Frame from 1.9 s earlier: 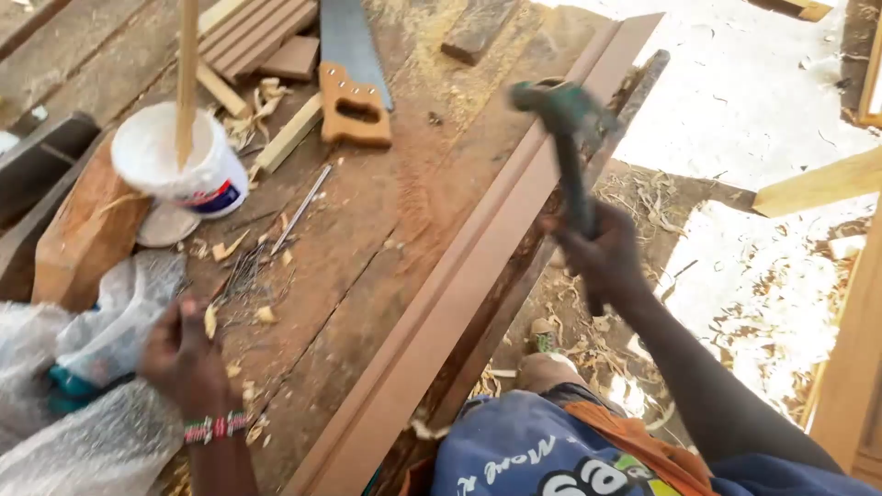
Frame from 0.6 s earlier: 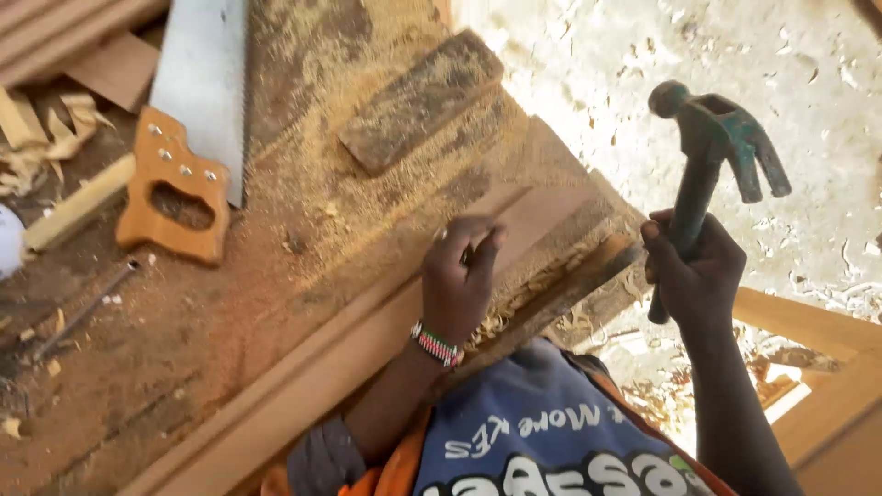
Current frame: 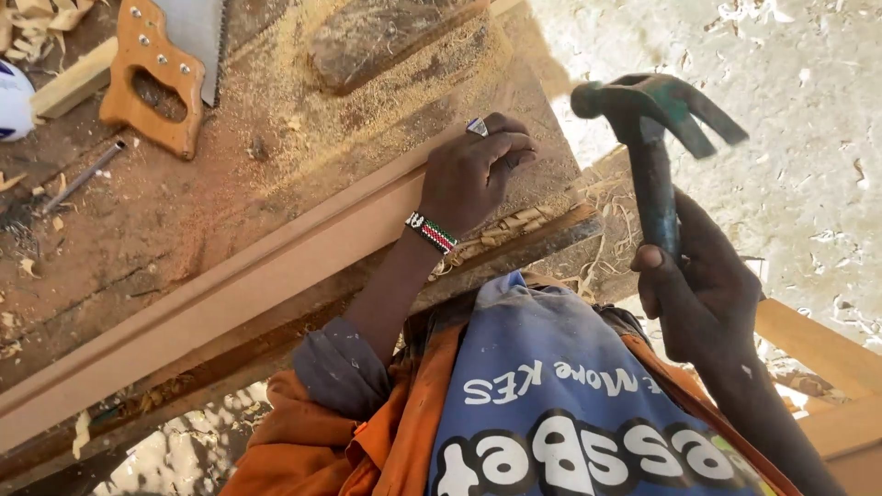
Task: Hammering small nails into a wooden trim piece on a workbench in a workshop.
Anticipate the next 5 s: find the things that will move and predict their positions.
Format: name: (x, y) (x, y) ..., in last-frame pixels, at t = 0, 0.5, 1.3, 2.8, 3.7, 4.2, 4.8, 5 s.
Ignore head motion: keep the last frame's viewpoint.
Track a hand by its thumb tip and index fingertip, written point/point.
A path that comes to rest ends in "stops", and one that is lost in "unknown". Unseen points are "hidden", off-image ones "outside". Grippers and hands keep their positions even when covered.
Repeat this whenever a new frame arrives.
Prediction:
green claw hammer: (652, 172) (635, 188) (646, 182) (570, 187) (498, 180) (491, 158) (517, 129) (569, 116)
bunch of small nails: (461, 170) (515, 157) (441, 139) hidden (414, 206) (449, 220) (412, 184) hidden
small nail: hidden hidden hidden hidden hidden hidden (440, 158) (439, 119)
left hand: (526, 153)/(529, 151) (530, 153)/(529, 147) (457, 124)/(455, 134) (534, 238)/(549, 231) (400, 177)/(413, 150) (450, 194)/(457, 155) (442, 161)/(455, 155) (434, 118)/(444, 116)
right hand: (648, 245)/(659, 190) (659, 279)/(676, 212) (679, 249)/(652, 217) (552, 259)/(563, 271) (477, 246)/(492, 238) (475, 217)/(487, 213) (505, 210)/(513, 187) (557, 210)/(568, 197)

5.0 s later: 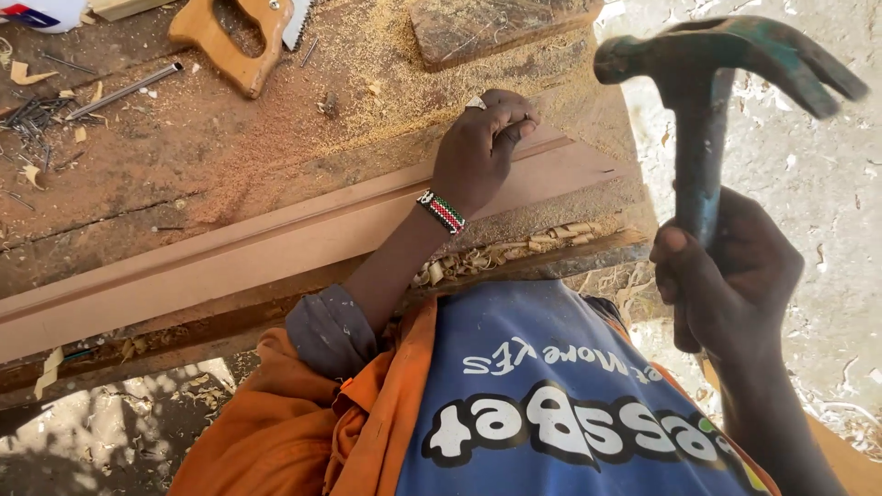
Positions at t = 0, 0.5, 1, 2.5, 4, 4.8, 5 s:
green claw hammer: (700, 145) (629, 163) (611, 163) (535, 205) (593, 261) (489, 262) (495, 257)
bunch of small nails: hidden hidden hidden hidden hidden (421, 222) (397, 217)
left hand: (528, 122)/(534, 122) (521, 140)/(537, 133) (523, 146)/(532, 134) (546, 229)/(556, 197) (421, 218)/(427, 213) stops
right hand: (669, 229)/(672, 220) (640, 241)/(668, 180) (630, 235)/(645, 181) (535, 256)/(545, 258) (585, 354)/(578, 289) (516, 348)/(527, 295) (523, 343)/(533, 293)

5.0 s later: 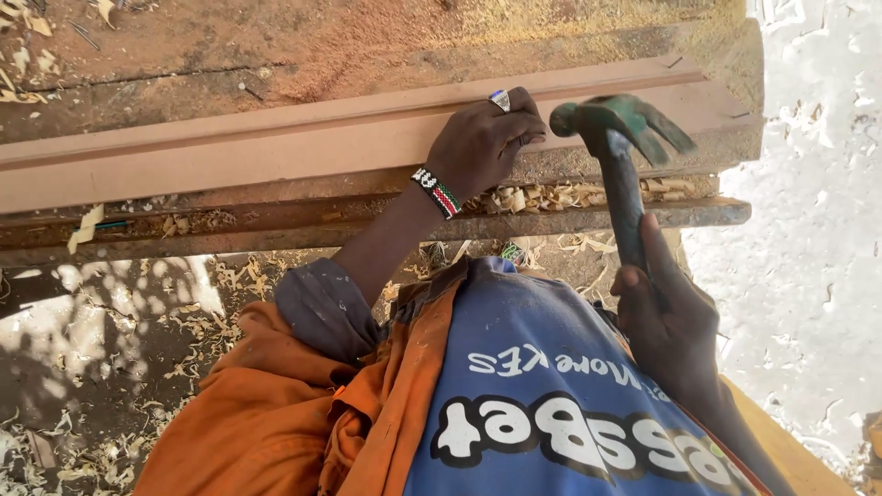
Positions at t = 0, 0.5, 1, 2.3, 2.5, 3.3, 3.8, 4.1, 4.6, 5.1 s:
green claw hammer: (619, 179) (603, 185) (606, 177) (568, 107) (610, 88) (654, 86) (602, 104) (597, 103) (609, 82) (609, 81)
bunch of small nails: (505, 127) (447, 83) (435, 85) hidden hidden hidden (505, 92) (478, 73) (428, 37) (422, 35)
small nail: hidden hidden hidden (499, 179) (543, 162) (524, 61) (517, 79) (514, 74) stops
left hand: (525, 139)/(537, 131) (483, 77)/(457, 63) (469, 86)/(441, 63) (518, 181)/(523, 180) (547, 166)/(554, 157) (519, 73)/(520, 71) (502, 84)/(515, 82) (503, 86)/(515, 86) (453, 31)/(432, 16) (449, 31)/(430, 18)
right hand: (633, 272)/(650, 223) (621, 267)/(626, 219) (611, 254)/(635, 206) (524, 186)/(535, 185) (553, 180)/(559, 178) (657, 161)/(656, 183) (630, 189)/(649, 129) (635, 184)/(640, 125) (644, 157)/(661, 107) (627, 172)/(652, 118)

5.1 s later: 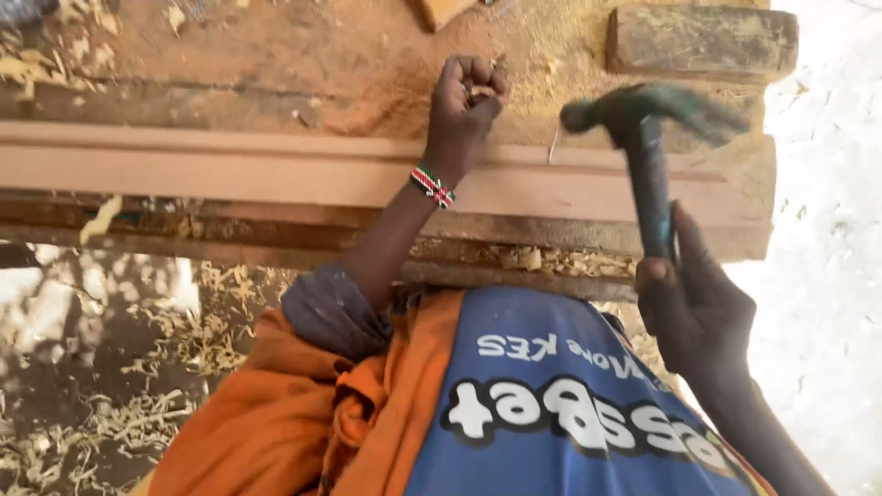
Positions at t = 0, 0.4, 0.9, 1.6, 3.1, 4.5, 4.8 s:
green claw hammer: (648, 172) (674, 212) (663, 203) (668, 192) (722, 134) (662, 159) (667, 156)
bunch of small nails: (477, 96) hidden hidden hidden (480, 98) (606, 219) (602, 219)
small nail: (551, 147) (554, 154) (552, 110) (570, 146) (547, 156) hidden hidden
left hand: (501, 97)/(487, 84) (565, 143)/(556, 145) (546, 106)/(549, 119) (543, 150)/(564, 140) (500, 92)/(504, 80) (620, 195)/(640, 167) (609, 178)/(636, 183)
right hand: (657, 259)/(682, 212) (676, 284)/(695, 242) (666, 279)/(685, 234) (679, 269)/(693, 220) (750, 249)/(777, 174) (612, 221)/(625, 220) (615, 230)/(625, 227)

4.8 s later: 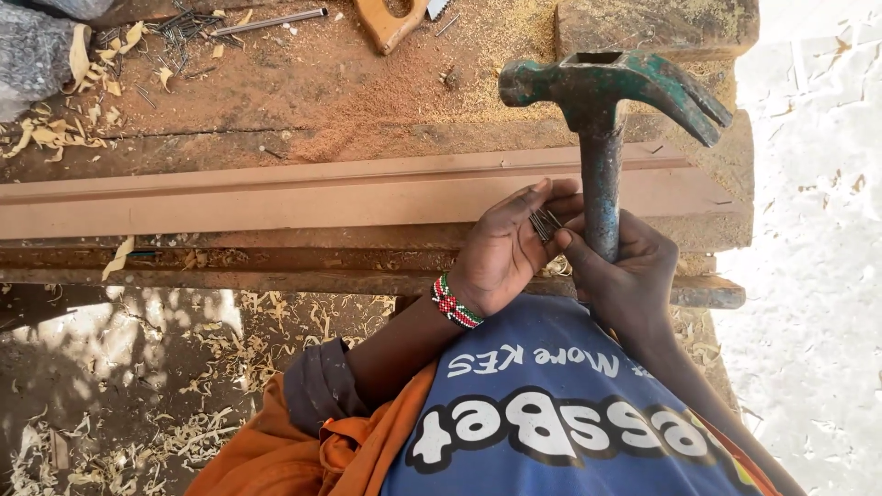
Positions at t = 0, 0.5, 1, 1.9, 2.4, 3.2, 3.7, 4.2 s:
green claw hammer: (599, 154) (587, 157) (638, 122) (583, 178) (664, 121) (652, 162) (623, 162) (589, 178)
bunch of small nails: (544, 223) hidden hidden hidden (440, 140) (478, 158) (499, 167) (498, 169)
small nail: hidden (564, 234) (510, 153) (511, 163) (500, 167) (500, 167) (521, 159) (514, 162)
left hand: (544, 182)/(575, 184) (554, 235)/(566, 235) (507, 148)/(514, 151) (499, 163)/(512, 161) (467, 115)/(472, 107) (496, 117)/(507, 119) (493, 164)/(512, 153) (496, 165)/(515, 156)
right hand: (558, 233)/(569, 229) (570, 240)/(577, 235) (637, 223)/(648, 167) (633, 270)/(630, 213) (706, 236)/(722, 166) (671, 251)/(690, 203) (657, 255)/(671, 198) (638, 275)/(639, 220)

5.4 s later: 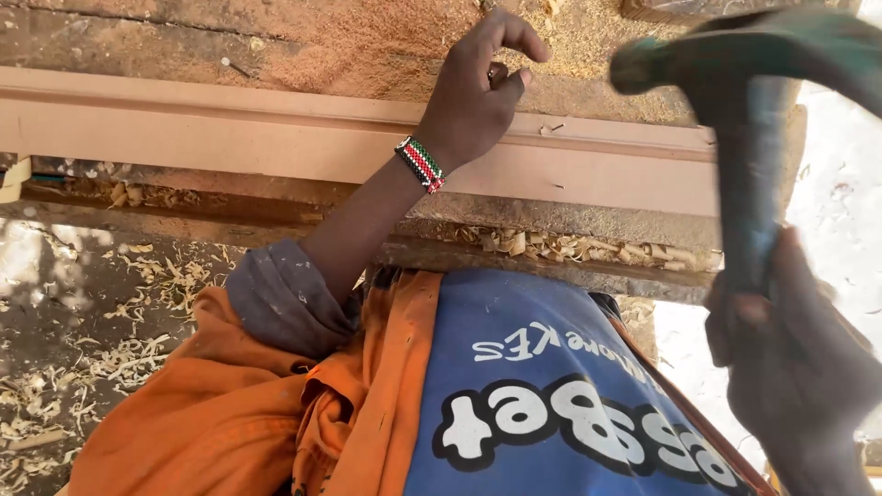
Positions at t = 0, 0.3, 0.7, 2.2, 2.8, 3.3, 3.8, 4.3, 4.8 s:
green claw hammer: (748, 158) (662, 155) (685, 170) (355, 197) (399, 260) (448, 310) (450, 254) (462, 253) (500, 252)
bunch of small nails: (495, 76) (489, 60) (470, 60) hidden hidden hidden hidden hidden (298, 96)
small nail: hidden hidden hidden (285, 287) (235, 180) (415, 168) (423, 164) (413, 173) hidden
left hand: (522, 75)/(538, 60) (511, 74)/(507, 34) (504, 60)/(488, 36) (304, 288)/(317, 278) (250, 196)/(275, 183) (407, 159)/(421, 162) (405, 159)/(428, 149) (375, 110)/(398, 116) (330, 98)/(306, 102)
right hand: (738, 295)/(767, 238) (687, 282)/(716, 224) (671, 272)/(709, 217) (313, 273)/(335, 273) (348, 346)/(396, 308) (396, 393)/(440, 339) (429, 351)/(467, 308) (447, 360)/(480, 306) (468, 350)/(517, 310)

